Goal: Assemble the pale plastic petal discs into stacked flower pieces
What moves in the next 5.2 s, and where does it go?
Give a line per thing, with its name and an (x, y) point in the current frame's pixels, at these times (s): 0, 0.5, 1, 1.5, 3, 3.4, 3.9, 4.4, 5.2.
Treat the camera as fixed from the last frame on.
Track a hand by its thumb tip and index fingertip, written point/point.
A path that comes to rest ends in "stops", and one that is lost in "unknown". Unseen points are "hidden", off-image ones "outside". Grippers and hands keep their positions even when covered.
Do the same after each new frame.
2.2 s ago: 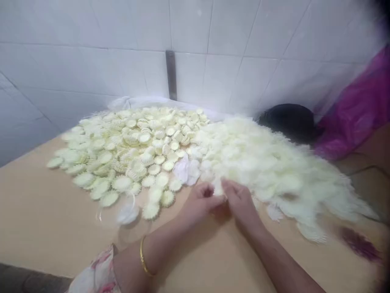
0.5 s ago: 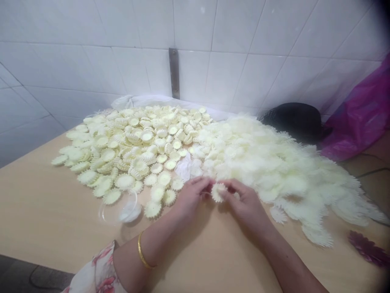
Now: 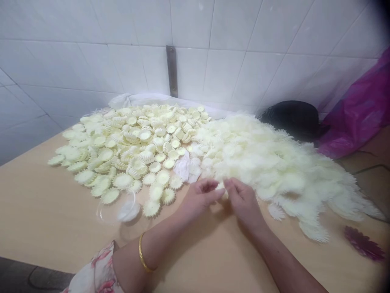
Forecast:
stack of pale petal discs: (221, 189) (218, 194) (221, 191) (217, 188) (220, 191) (216, 194) (214, 193) (221, 192) (216, 188)
left hand: (226, 190)/(223, 188) (217, 182)/(216, 189) (223, 197)/(220, 190) (220, 192)/(216, 192) (224, 190)/(217, 193) (222, 198)/(218, 195) (223, 185)/(221, 191) (224, 189)/(218, 194) (219, 191)/(214, 198)
right hand: (225, 180)/(236, 197) (220, 185)/(218, 188) (228, 180)/(228, 187) (239, 176)/(236, 170) (224, 181)/(231, 196) (253, 168)/(251, 177) (219, 187)/(218, 182) (221, 185)/(223, 194) (252, 172)/(257, 159)

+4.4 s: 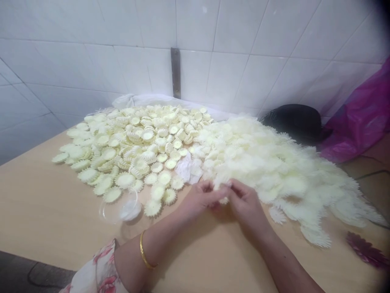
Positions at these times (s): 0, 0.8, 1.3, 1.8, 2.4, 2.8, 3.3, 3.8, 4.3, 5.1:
left hand: (225, 191)/(220, 196) (220, 193)/(215, 200) (218, 181)/(216, 200) (220, 183)/(220, 203) (220, 186)/(214, 200) (220, 184)/(214, 202) (219, 181)/(222, 198) (225, 193)/(219, 202) (224, 193)/(217, 205) (219, 183)/(218, 201)
right hand: (223, 187)/(225, 196) (254, 175)/(259, 162) (223, 183)/(209, 189) (222, 185)/(224, 196) (258, 173)/(272, 158) (233, 182)/(227, 184) (220, 191)/(213, 188) (215, 194)/(211, 188) (265, 173)/(258, 184) (221, 189)/(217, 191)

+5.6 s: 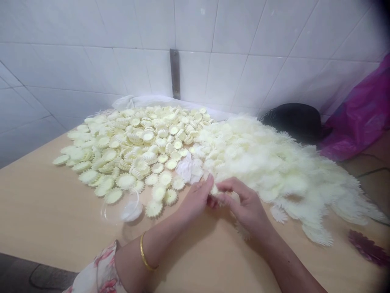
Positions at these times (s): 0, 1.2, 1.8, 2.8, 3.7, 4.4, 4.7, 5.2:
stack of pale petal discs: (214, 190) (218, 188) (212, 182) (214, 190) (220, 196) (224, 192) (227, 193) (220, 189)
left hand: (211, 176)/(215, 201) (218, 183)/(210, 198) (213, 177)/(207, 189) (219, 184)/(209, 191) (222, 188)/(210, 196) (229, 194)/(223, 203) (229, 193)/(223, 200) (223, 190)/(219, 196)
right hand: (219, 194)/(215, 192) (262, 175)/(257, 170) (247, 182)/(237, 178) (226, 188)/(222, 185) (225, 192)/(223, 190) (227, 186)/(229, 194) (234, 181)/(235, 192) (270, 172)/(271, 164)

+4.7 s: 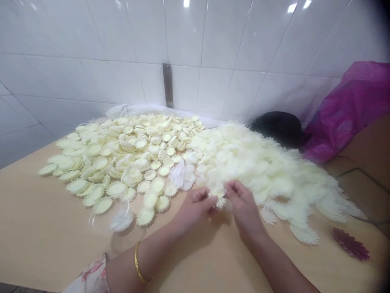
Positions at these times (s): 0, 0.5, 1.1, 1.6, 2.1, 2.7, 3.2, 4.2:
stack of pale petal discs: (218, 197) (211, 193) (206, 204) (218, 200) (216, 196) (213, 197) (215, 205) (212, 201)
left hand: (219, 196)/(215, 204) (214, 194)/(211, 200) (215, 193)/(204, 203) (222, 201)/(217, 211) (217, 196)/(213, 207) (216, 196)/(212, 201) (216, 196)/(213, 203) (211, 189)/(208, 200)
right hand: (224, 185)/(225, 195) (257, 175)/(258, 168) (212, 201)/(210, 200) (221, 190)/(223, 199) (240, 177)/(238, 187) (227, 189)/(224, 188) (217, 193)/(217, 200) (213, 196)/(216, 203)

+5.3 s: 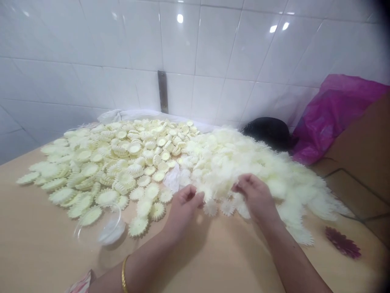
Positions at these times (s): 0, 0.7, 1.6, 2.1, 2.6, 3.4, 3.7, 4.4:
stack of pale petal discs: (205, 193) (210, 202) (203, 211) (212, 203) (209, 201) (215, 198) (216, 198) (207, 198)
thin pale petal disc: (228, 207) (223, 194) hidden hidden hidden hidden hidden hidden
left hand: (204, 193)/(200, 202) (213, 198)/(207, 207) (209, 194)/(205, 210) (213, 201)/(208, 208) (216, 201)/(211, 211) (213, 199)/(209, 209) (213, 198)/(211, 209) (207, 196)/(204, 203)
right hand: (240, 177)/(242, 182) (223, 190)/(222, 193) (206, 206)/(207, 212) (220, 194)/(221, 201) (215, 202)/(211, 208) (225, 187)/(225, 197) (226, 186)/(227, 195) (242, 180)/(242, 177)

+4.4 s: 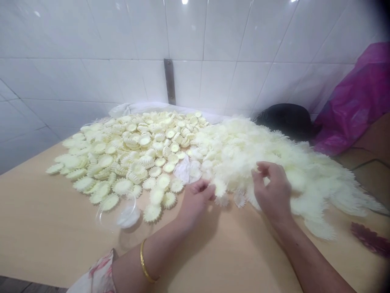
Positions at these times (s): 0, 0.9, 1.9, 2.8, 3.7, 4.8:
stack of pale petal discs: (219, 188) (225, 192) (218, 177) (209, 182) (218, 188) (214, 188)
left hand: (219, 186)/(216, 193) (226, 193)/(224, 197) (218, 179)/(215, 190) (220, 180)/(208, 190) (224, 188)/(223, 197) (219, 180)/(214, 187)
right hand: (256, 171)/(256, 167) (231, 185)/(232, 194) (229, 167)/(230, 176) (208, 188)/(212, 189) (240, 166)/(245, 158) (215, 181)/(220, 185)

